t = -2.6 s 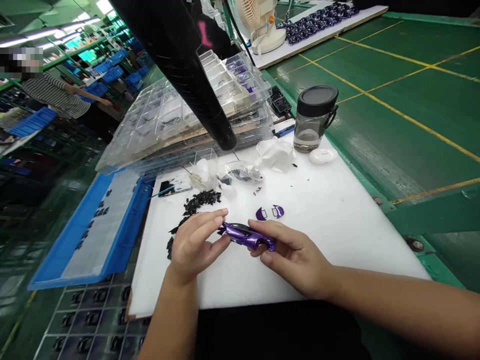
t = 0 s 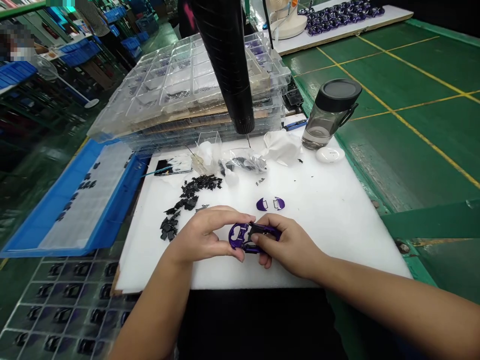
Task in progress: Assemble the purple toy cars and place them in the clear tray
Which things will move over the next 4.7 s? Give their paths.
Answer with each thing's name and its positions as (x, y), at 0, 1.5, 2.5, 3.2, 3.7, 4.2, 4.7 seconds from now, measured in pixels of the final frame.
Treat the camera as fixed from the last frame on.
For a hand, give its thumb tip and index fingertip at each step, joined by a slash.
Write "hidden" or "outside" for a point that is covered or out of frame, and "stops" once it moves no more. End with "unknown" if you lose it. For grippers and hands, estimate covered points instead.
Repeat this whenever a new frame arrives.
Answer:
purple toy car body: (253, 238) (255, 251) (257, 245) (255, 249) (249, 257) (252, 256) (252, 251)
small black plastic part: hidden hidden hidden hidden hidden (166, 228) (171, 215)
left hand: (248, 262)/(254, 219) (241, 260)/(252, 218) (181, 193)/(188, 193) (218, 249)/(212, 209) (213, 253)/(228, 225) (162, 231)/(165, 228) (177, 214)/(178, 217)
right hand: (250, 236)/(256, 236) (264, 217)/(242, 247) (260, 216)/(245, 248) (256, 220)/(243, 249) (243, 252)/(244, 258) (241, 251)/(244, 261) (245, 253)/(243, 253)

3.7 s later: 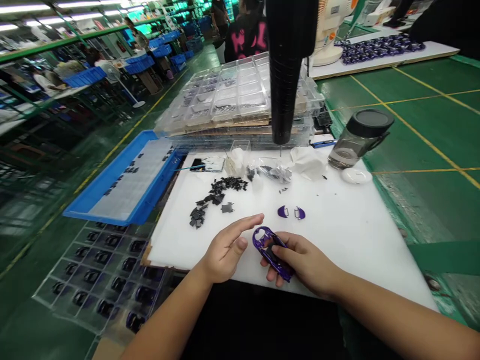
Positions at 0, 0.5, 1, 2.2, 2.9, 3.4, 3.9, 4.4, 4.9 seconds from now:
purple toy car body: (273, 253) (276, 253) (277, 248) (282, 245) (283, 246) (270, 265) (269, 261) (272, 255) (268, 253)
small black plastic part: hidden (200, 215) (207, 205) (244, 220) (273, 222) (268, 234) hidden hidden hidden
white glue bottle: (257, 184) (257, 184) (257, 184) (257, 184) (257, 184) (257, 184) (257, 184) (259, 183) (227, 192)
left hand: (247, 239)/(260, 220) (198, 217)/(199, 215) (212, 205)/(212, 208) (240, 223)/(243, 221) (268, 224)/(272, 224) (260, 231)/(271, 227) (211, 206)/(218, 207) (263, 184)/(261, 174) (235, 195)/(231, 189)
right hand: (270, 246)/(267, 253) (267, 245)/(267, 256) (272, 248)/(268, 249) (284, 224)/(270, 227) (284, 224)/(268, 228) (271, 229)/(260, 230) (264, 226)/(262, 229) stops

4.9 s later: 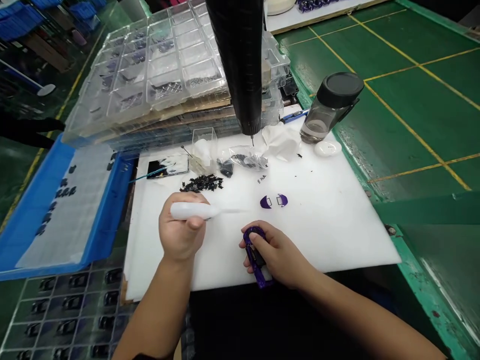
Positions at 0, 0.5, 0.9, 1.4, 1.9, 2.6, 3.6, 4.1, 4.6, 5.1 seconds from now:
purple toy car body: (258, 257) (256, 257) (256, 257) (257, 257) (257, 257) (257, 256) (263, 260) (267, 262) (264, 263) (261, 259)
white glue bottle: (193, 211) (219, 225) (221, 226) (222, 228) (212, 228) (212, 230) (137, 222) (173, 151) (134, 186) (213, 207)
thin applicator stick: hidden hidden hidden hidden hidden hidden hidden hidden (182, 177) (248, 219)
left hand: (203, 220)/(197, 205) (231, 232)/(224, 218) (233, 233)/(227, 220) (236, 235)/(229, 222) (224, 237)/(220, 221) (227, 237)/(222, 225) (152, 222)/(133, 209) (185, 143)/(181, 147) (165, 166)/(168, 170) (236, 201)/(235, 203)

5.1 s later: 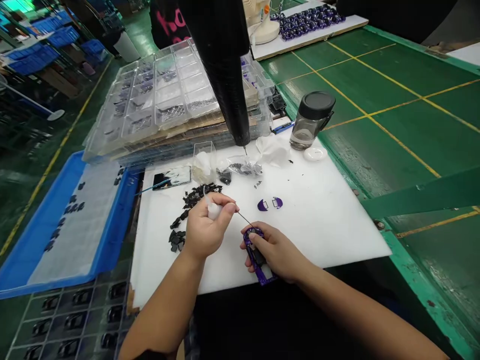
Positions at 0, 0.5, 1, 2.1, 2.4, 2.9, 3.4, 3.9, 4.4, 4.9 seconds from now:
purple toy car body: (259, 256) (259, 257) (259, 255) (259, 255) (259, 255) (260, 257) (263, 259) (262, 257) (264, 256) (305, 263)
white glue bottle: (214, 210) (216, 211) (212, 213) (211, 213) (213, 213) (146, 165) (191, 188) (231, 180) (234, 182) (234, 182)
thin applicator stick: (244, 218) (246, 218) (238, 223) (236, 223) (238, 224) (169, 162) hidden hidden hidden hidden
left hand: (233, 202)/(233, 205) (237, 205)/(236, 206) (231, 207)/(231, 209) (230, 207)/(230, 209) (231, 207)/(231, 210) (155, 155)/(158, 156) (196, 181)/(198, 179) (235, 185)/(236, 177) (227, 196)/(224, 185) (263, 210)/(266, 203)
right hand: (249, 232)/(243, 233) (249, 232)/(243, 234) (248, 230)/(244, 232) (247, 230)/(243, 233) (247, 230)/(243, 232) (247, 231)/(244, 233) (249, 232)/(244, 233) (250, 233)/(244, 234) (255, 230)/(249, 230) (294, 232)/(284, 230)

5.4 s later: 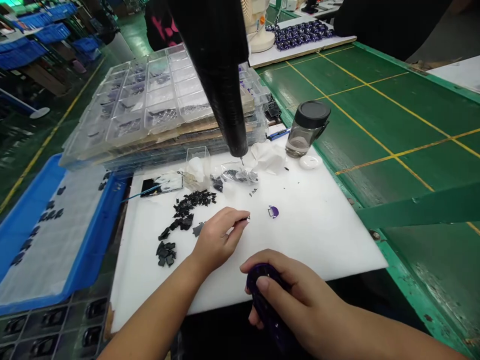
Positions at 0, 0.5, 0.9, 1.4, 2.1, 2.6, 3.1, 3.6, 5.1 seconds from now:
purple toy car body: (271, 305) (265, 258) (267, 253) (264, 253) (263, 258) (265, 258) (262, 259) (267, 260) (259, 273)
purple car hood piece: (245, 218) (229, 216) (226, 216) (235, 231) (246, 239) (249, 237) (246, 238) (251, 238) (242, 248)
thin blue brush: (143, 193) (143, 193) (143, 193) (143, 193) (143, 193) (143, 193) (143, 193) (143, 193) (90, 210)
left hand: (243, 221)/(250, 216) (226, 216)/(224, 211) (221, 216)/(222, 210) (229, 229)/(230, 225) (242, 238)/(243, 236) (245, 233)/(242, 228) (134, 238)/(141, 240) (118, 214)/(118, 221) (4, 221)/(23, 235)
right hand: (255, 276)/(240, 274) (252, 230)/(248, 229) (251, 236)/(253, 224) (254, 225)/(236, 233) (253, 230)/(240, 244) (255, 230)/(239, 244) (250, 232)/(236, 238) (255, 232)/(240, 237) (238, 243)/(241, 254)

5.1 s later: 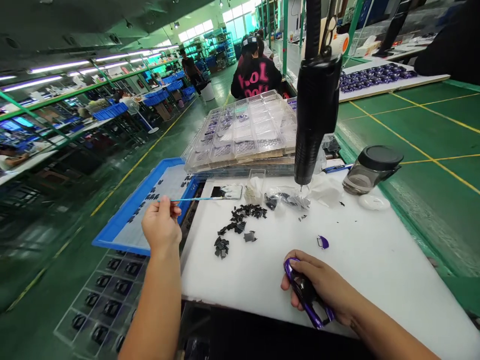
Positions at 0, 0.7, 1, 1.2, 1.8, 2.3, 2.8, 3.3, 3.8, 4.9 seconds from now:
purple toy car body: (308, 293) (305, 274) stops
purple car hood piece: (291, 265) (295, 251) stops
thin blue brush: (191, 200) (266, 227) (274, 230) (277, 231) (276, 232) (280, 235) (281, 238) (280, 240) (273, 232) (272, 232)
left hand: (171, 195)/(169, 205) (267, 213)/(258, 218) (275, 218)/(269, 220) (277, 219)/(271, 219) (276, 221)/(271, 223) (281, 227)/(275, 227) (284, 233)/(277, 230) (285, 239)/(276, 235) (275, 224)/(267, 222) (273, 223)/(269, 222)
right hand: (290, 258)/(291, 269) (298, 244)/(286, 248) stops

